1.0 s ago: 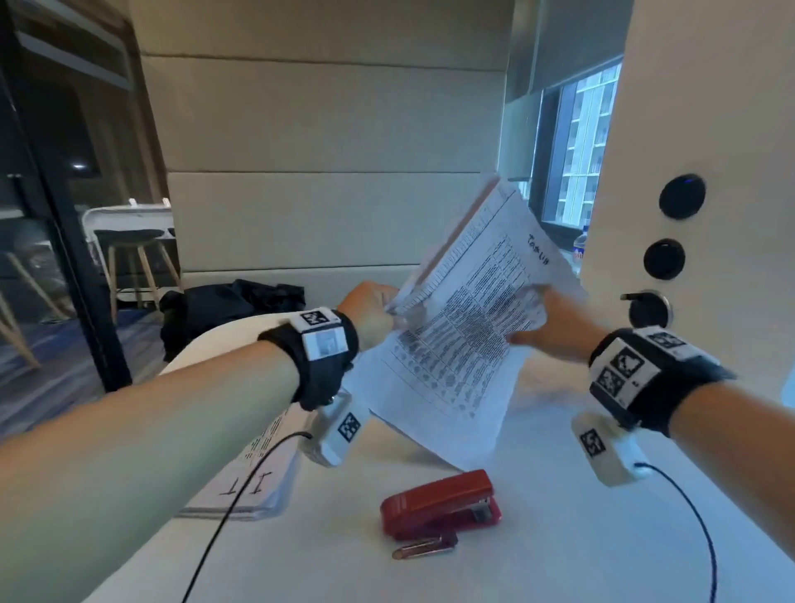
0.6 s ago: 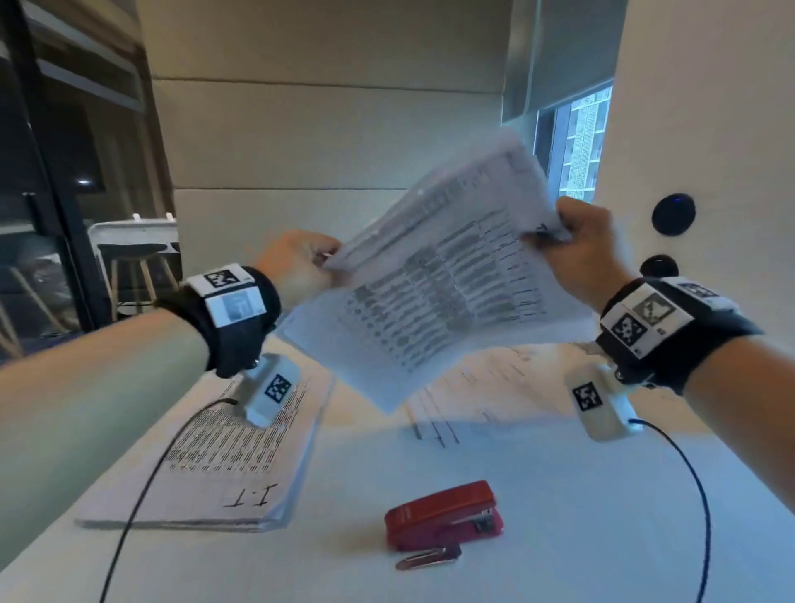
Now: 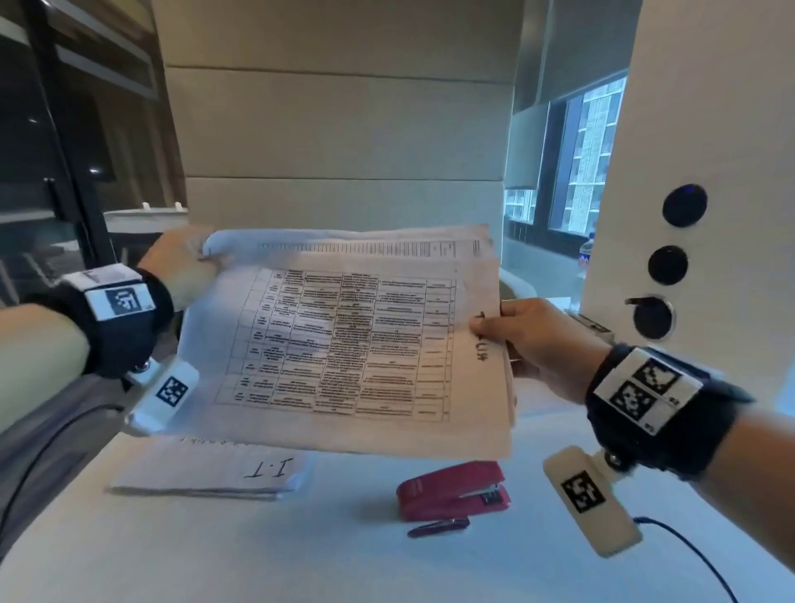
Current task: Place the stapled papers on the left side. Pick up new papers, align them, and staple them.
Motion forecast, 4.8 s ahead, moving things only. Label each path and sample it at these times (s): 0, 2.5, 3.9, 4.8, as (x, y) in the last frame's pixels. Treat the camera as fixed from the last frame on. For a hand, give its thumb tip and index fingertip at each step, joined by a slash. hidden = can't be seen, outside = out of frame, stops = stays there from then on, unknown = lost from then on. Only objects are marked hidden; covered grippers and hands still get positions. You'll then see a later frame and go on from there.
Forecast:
papers headed "Task List": (348, 342) (325, 573) stops
red stapler: (452, 492) (473, 479) (448, 484) (443, 497)
left hand: (223, 264)/(228, 268) (431, 526)/(418, 463) (455, 544)/(445, 461) (454, 547)/(448, 469)
right hand: (471, 325)/(462, 331) (473, 493)/(474, 475) (444, 511)/(441, 481) (435, 513)/(434, 486)

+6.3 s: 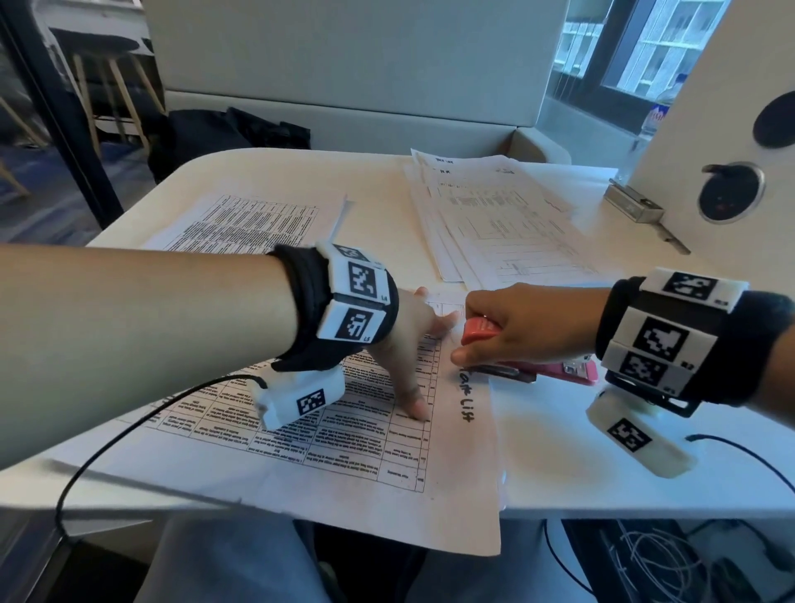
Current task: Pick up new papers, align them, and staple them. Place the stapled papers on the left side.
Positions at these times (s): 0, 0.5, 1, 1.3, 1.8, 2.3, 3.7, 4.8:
red stapler: (522, 354) (491, 345) (496, 353) (494, 353) (487, 348) hidden hidden hidden
left hand: (427, 416)/(451, 310) (446, 403)/(456, 348) (462, 380)/(469, 379) (463, 374)/(468, 381) (432, 361)/(407, 363) unknown
right hand: (446, 357)/(474, 336) (462, 392)/(446, 333) (462, 402)/(448, 350) (462, 403)/(450, 349) (467, 409)/(441, 344) unknown

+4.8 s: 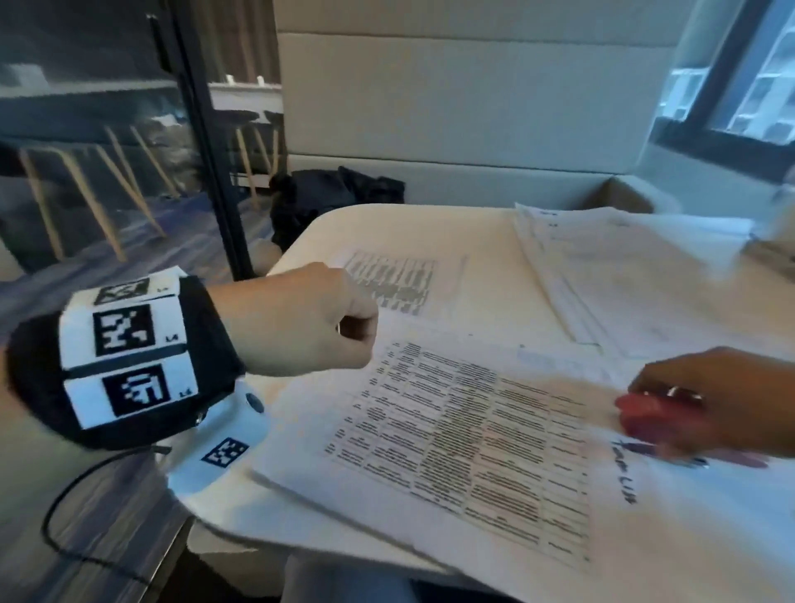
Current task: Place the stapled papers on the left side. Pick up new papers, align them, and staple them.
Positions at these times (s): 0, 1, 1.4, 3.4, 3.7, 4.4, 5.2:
red stapler: hidden (657, 405) (614, 392) (680, 408) (690, 407) (693, 423) (650, 407)

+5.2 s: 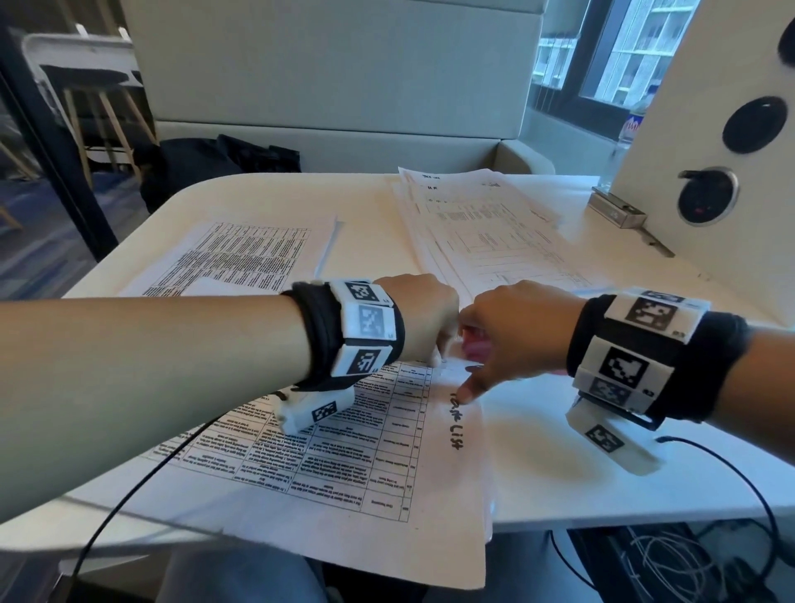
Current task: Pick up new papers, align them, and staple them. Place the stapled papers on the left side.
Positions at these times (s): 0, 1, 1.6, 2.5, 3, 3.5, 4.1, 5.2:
papers headed "Task List": (304, 435) (304, 435) (304, 435) (304, 435) (304, 435) (304, 435) (301, 409) (438, 112)
red stapler: (478, 346) hidden hidden hidden hidden hidden (489, 364) (489, 364)

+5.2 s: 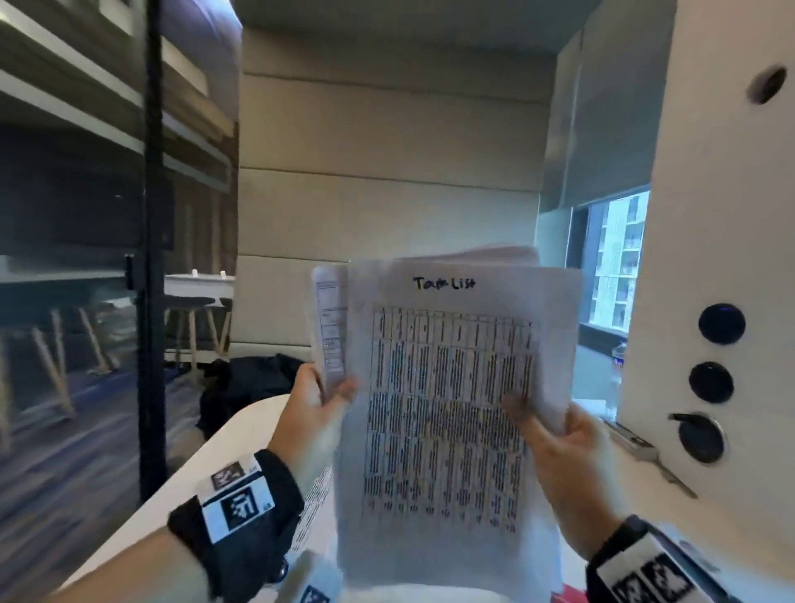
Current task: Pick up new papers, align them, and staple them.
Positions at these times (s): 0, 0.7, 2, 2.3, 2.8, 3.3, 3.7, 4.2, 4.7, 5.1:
papers headed "Task List": (447, 416) (444, 440) (432, 467) (435, 474) (373, 445) (369, 456) (371, 470) (421, 497) (474, 547) (470, 547)
red stapler: (571, 594) hidden (566, 494) (527, 501) (473, 511) (484, 501) (492, 494) (568, 341) (498, 312) (487, 312)
left hand: (370, 372)/(349, 369) (370, 364)/(363, 365) (367, 420)/(374, 398) (362, 425)/(379, 422) (317, 403)/(324, 384) (307, 411)/(317, 386) (308, 420)/(322, 401) (361, 438)/(380, 425) (420, 456)/(443, 457) (415, 451)/(439, 455)
right hand: (505, 405)/(503, 400) (500, 376)/(502, 363) (564, 501)/(578, 515) (543, 429)/(547, 434) (519, 548)/(501, 513) (446, 528)/(442, 496) (455, 464)/(477, 476) (590, 298)/(567, 318) (508, 269)/(500, 284) (493, 261)/(474, 289)

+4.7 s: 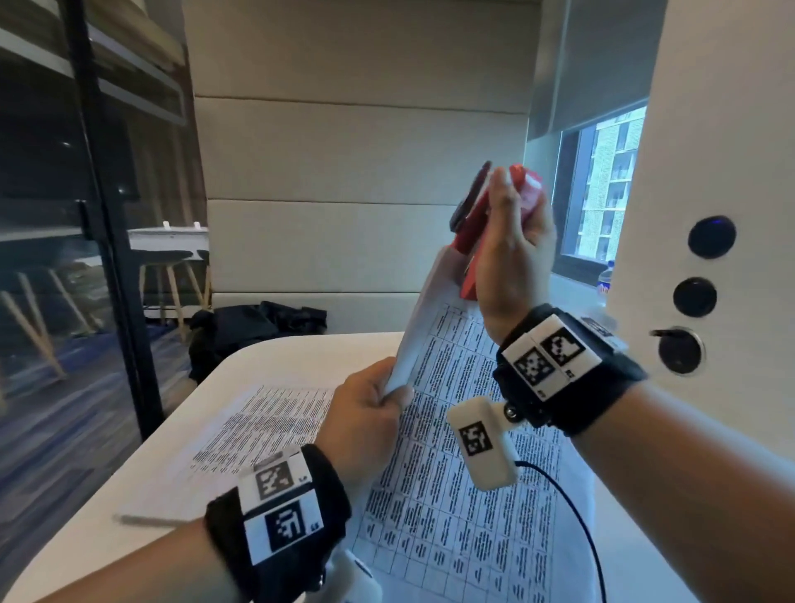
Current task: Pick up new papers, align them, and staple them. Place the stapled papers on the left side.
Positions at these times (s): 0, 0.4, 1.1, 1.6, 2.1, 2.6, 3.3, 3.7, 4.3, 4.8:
papers headed "Task List": (466, 454) (458, 451) (371, 435) (264, 413) (266, 433) (329, 402) (329, 402) (329, 402) (329, 402) hidden
red stapler: (487, 224) (475, 224) (514, 219) (460, 418) (444, 522) (455, 521) (455, 521) (455, 521) (455, 521) (498, 517)
sheaf of printed forms: (494, 363) (494, 363) (494, 363) (494, 363) (494, 363) (494, 363) (521, 385) (535, 369) (462, 314) (306, 479)
left hand: (409, 381)/(433, 380) (404, 376)/(429, 377) (347, 376)/(362, 389) (239, 362)/(235, 362) (284, 452)/(281, 409) (350, 413)/(336, 380) (464, 412)/(457, 404) (473, 399)/(478, 387) (363, 277)/(373, 267) (303, 354)/(315, 366)
right hand: (498, 172)/(489, 192) (481, 166)/(461, 199) (558, 144)/(519, 178) (419, 419)/(426, 398) (413, 544)/(404, 511) (477, 437)/(482, 413) (536, 507)/(494, 477) (540, 510)/(496, 470) (468, 471)/(461, 430) (493, 531)/(489, 519)

